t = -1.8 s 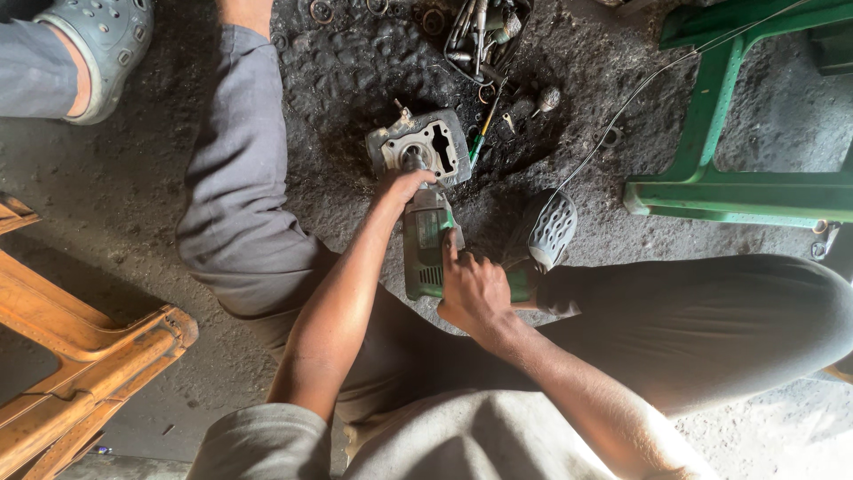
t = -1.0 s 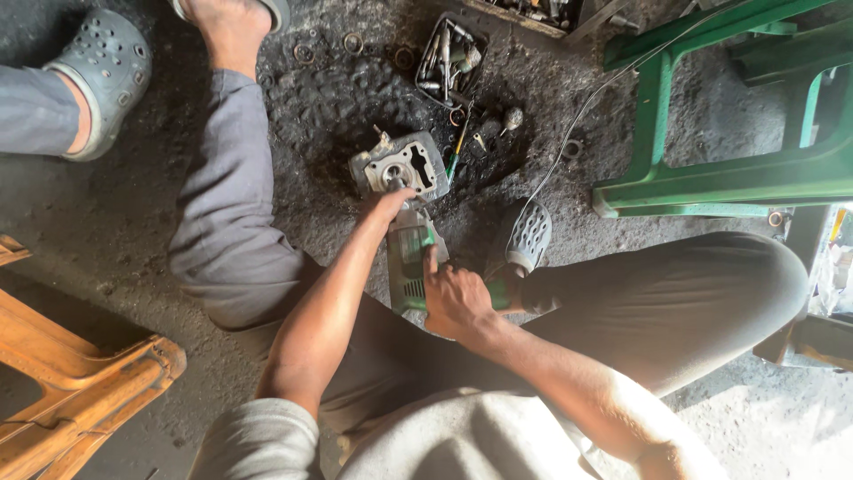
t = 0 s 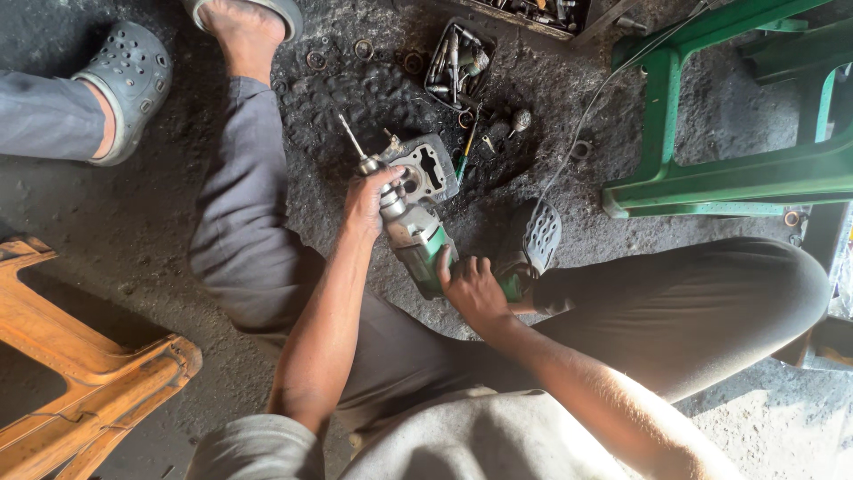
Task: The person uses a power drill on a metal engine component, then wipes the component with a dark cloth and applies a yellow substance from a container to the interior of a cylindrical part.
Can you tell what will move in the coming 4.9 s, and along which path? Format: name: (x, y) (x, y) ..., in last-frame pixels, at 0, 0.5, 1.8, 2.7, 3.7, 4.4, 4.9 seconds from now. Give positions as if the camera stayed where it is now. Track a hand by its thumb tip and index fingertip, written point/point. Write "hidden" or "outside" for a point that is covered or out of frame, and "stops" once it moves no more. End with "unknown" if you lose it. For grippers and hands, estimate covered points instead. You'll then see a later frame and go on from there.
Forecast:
green power drill: (426, 251) (417, 263) (483, 289) (486, 288) (487, 283) (489, 288) (491, 292)
left hand: (400, 171)/(395, 171) (403, 177)/(399, 172) (413, 180)/(421, 195) (438, 96)/(433, 82) (440, 86)/(439, 71) (483, 142)/(474, 132) (469, 204)/(467, 198)
right hand: (464, 278)/(449, 247) (462, 295)/(451, 253) (521, 349)/(504, 293) (493, 340)/(494, 299) (495, 337)/(495, 297) (499, 344)/(496, 301) (501, 352)/(493, 307)

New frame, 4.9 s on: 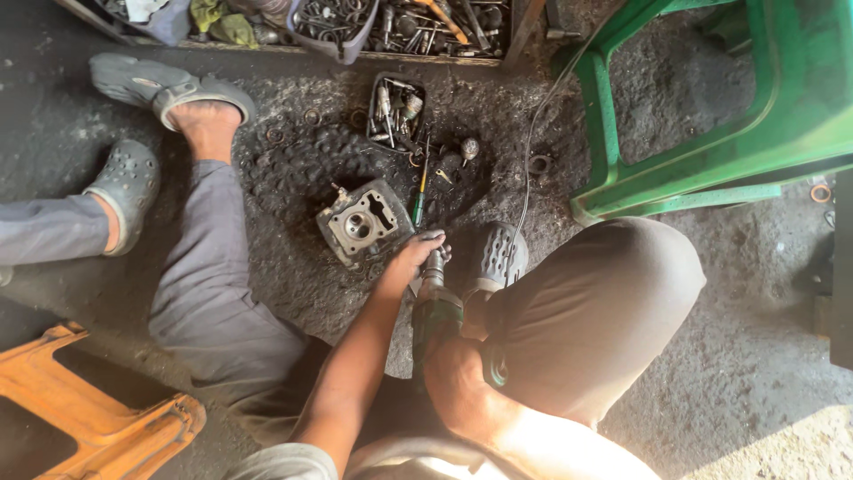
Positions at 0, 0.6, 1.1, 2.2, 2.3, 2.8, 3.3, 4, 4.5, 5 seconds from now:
green power drill: (437, 320) (435, 320) (437, 319) (445, 323) (447, 324) (447, 321) (435, 322) (473, 292) (472, 288) (448, 294)
metal engine cylinder head: (364, 221) (364, 221) (364, 221) (364, 221) (364, 221) (364, 221) (364, 221) (377, 216) (368, 217) (362, 199)
short thin metal bit: hidden hidden hidden (444, 250) (444, 254) (438, 267) hidden hidden hidden hidden
left hand: (442, 237)/(444, 230) (441, 233)/(442, 237) (438, 232)/(439, 240) (462, 258)/(458, 268) (468, 267)/(463, 272) (461, 290)/(450, 293) (399, 257)/(375, 260) (398, 250)/(350, 238) (359, 219)/(345, 224) (341, 178)/(343, 186)
right hand: (451, 380)/(442, 335) (457, 384)/(446, 341) (457, 381)/(447, 327) (457, 372)/(451, 331) (455, 374)/(448, 335) (455, 369)/(447, 339) (474, 358)/(444, 310) (510, 303)/(455, 262) (504, 297)/(450, 258) (479, 315)/(452, 262)

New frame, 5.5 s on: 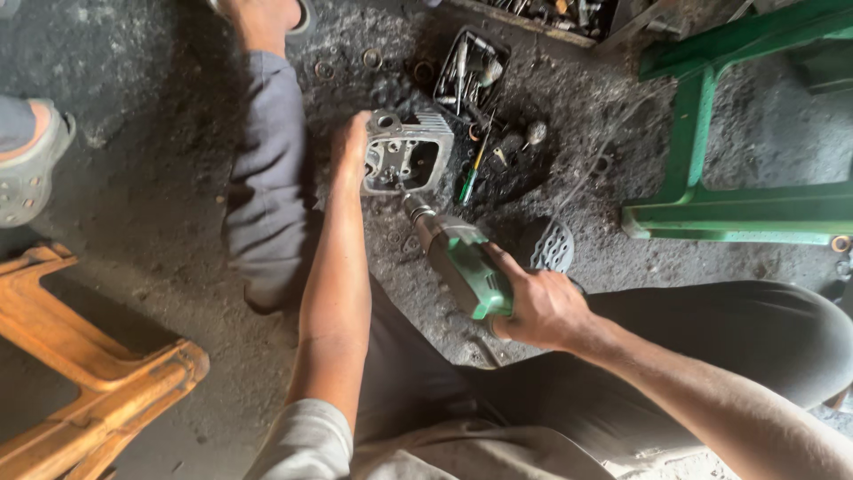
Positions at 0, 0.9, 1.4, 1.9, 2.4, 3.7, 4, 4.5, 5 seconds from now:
green power drill: (467, 267) (453, 275) (453, 263) (439, 267) (455, 236) (492, 299) (498, 304) (513, 309) (520, 306)
metal engine cylinder head: (404, 153) (397, 147) (396, 146) (399, 147) (400, 145) (406, 156) (413, 170) (425, 147) (388, 178)
short thin metal bit: (403, 192) (391, 193) (392, 182) (394, 182) (395, 174) hidden hidden hidden (507, 249)
left hand: (364, 111)/(370, 118) (356, 102)/(365, 105) (359, 104)/(363, 109) (357, 105)/(364, 108) (359, 104)/(363, 111) (368, 124)/(355, 126) (371, 154)/(363, 157) (400, 160)/(382, 151) (376, 224)/(360, 206)
right hand: (506, 317)/(495, 238) (508, 325)/(473, 252) (488, 315)/(470, 242) (475, 312)/(448, 256) (514, 253)/(452, 211) (531, 331)/(464, 291) (518, 339)/(472, 303) (539, 351)/(485, 305) (544, 353)/(493, 298)

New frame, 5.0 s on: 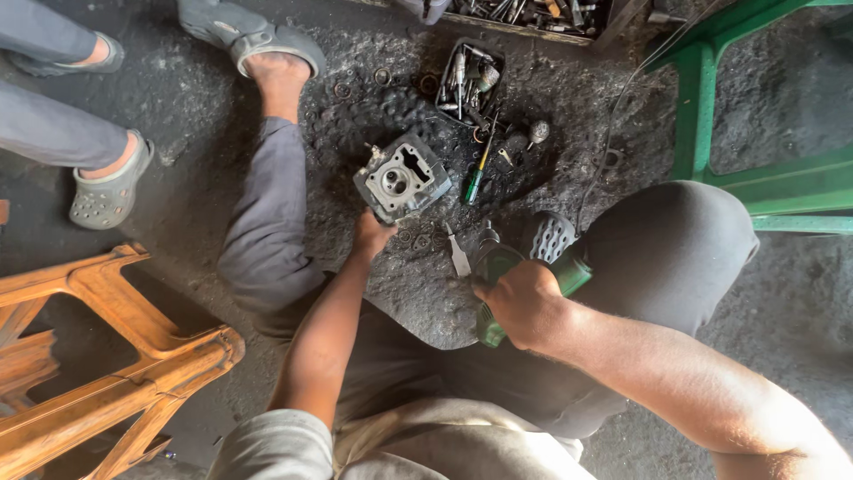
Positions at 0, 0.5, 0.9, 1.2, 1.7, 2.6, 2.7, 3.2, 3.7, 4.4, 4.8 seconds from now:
green power drill: (504, 287) (485, 294) (475, 278) (470, 259) (465, 268) (481, 305) (484, 309) (499, 297) (489, 295) (500, 305) (498, 311)
short thin metal bit: (490, 231) (440, 221) (406, 195) (406, 186) (431, 197) (469, 215) (463, 205) hidden hidden hidden hidden
round grinding stone bit: (538, 132) (538, 132) (538, 132) (538, 132) (538, 132) (538, 132) (538, 132) (538, 132) (538, 126) (492, 190) (487, 218)
left hand: (397, 224)/(385, 208) (451, 226)/(458, 236) (442, 203)/(444, 208) (433, 181)/(433, 187) (435, 187)/(436, 193) (470, 222)/(474, 235) (468, 215)/(472, 228) (493, 108)/(465, 93) (535, 140)/(536, 120) (494, 206)/(489, 181) (489, 228)/(487, 210)
right hand: (525, 332)/(479, 279) (512, 327)/(462, 296) (519, 305)/(477, 255) (507, 302)/(496, 242) (493, 329)/(510, 267) (519, 367)/(498, 315) (523, 375)/(501, 315) (531, 381)/(512, 316) (524, 377)/(505, 314) (529, 386)/(506, 320) (526, 385)/(504, 319)

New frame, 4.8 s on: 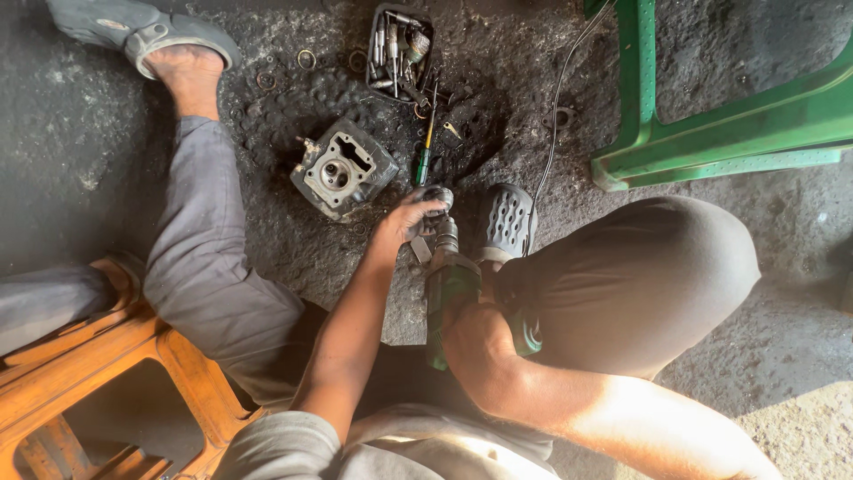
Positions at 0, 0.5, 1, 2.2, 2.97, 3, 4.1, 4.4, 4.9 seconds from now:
green power drill: (453, 296) (452, 298) (454, 295) (416, 268) (405, 168) (404, 170) (342, 134) (335, 128) (312, 106)
round grinding stone bit: (439, 199) (441, 205) (452, 216) (332, 190) (287, 151) (286, 152) hidden hidden hidden
left hand: (443, 208)/(439, 190) (447, 215)/(444, 193) (451, 202)/(457, 210) (388, 201)/(389, 203) (365, 152)/(382, 150) (365, 151)/(380, 150) (312, 98)/(326, 94) (311, 102)/(325, 99) (273, 79)/(287, 76)
right hand: (490, 366)/(461, 303) (489, 369)/(461, 304) (492, 373)/(467, 308) (473, 294)/(419, 253) (396, 159)/(364, 146) (390, 163)/(365, 145) (370, 131)/(373, 134) (370, 138)/(379, 137) (313, 121)/(319, 111)

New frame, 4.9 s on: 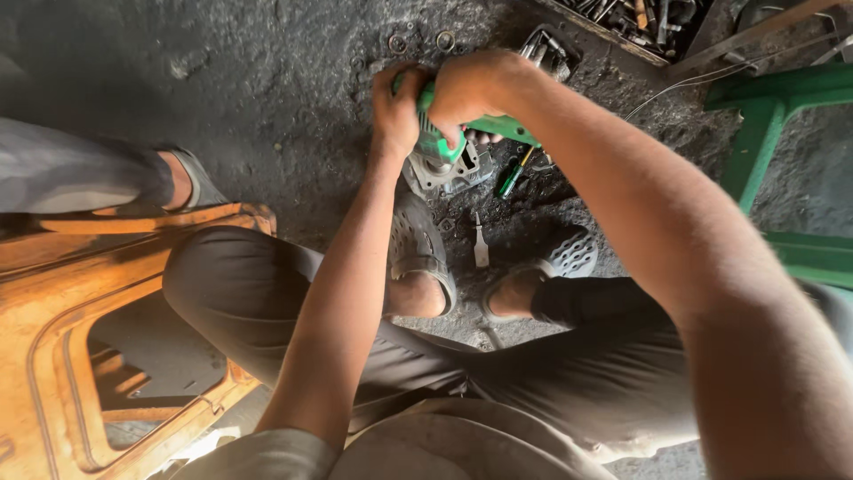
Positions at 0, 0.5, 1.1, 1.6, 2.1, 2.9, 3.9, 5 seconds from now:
green power drill: (446, 123) (442, 121) (474, 205) (447, 139) (437, 144) (471, 237) (465, 281) (476, 281)
round grinding stone bit: hidden hidden (413, 151) hidden hidden (426, 172) (419, 193) (425, 183)
left hand: (415, 74)/(427, 75) (434, 76)/(441, 86) (505, 213)/(499, 203) (448, 129)/(445, 131) (435, 129)/(439, 120) (418, 191)/(435, 199) (451, 220)/(451, 226) (465, 216)/(462, 219)
right hand: (452, 148)/(459, 137) (458, 153)/(460, 135) (500, 242)/(519, 179) (469, 164)/(472, 141) (471, 167)/(481, 151) (501, 284)/(502, 215) (493, 331)/(481, 269) (503, 328)/(490, 262)

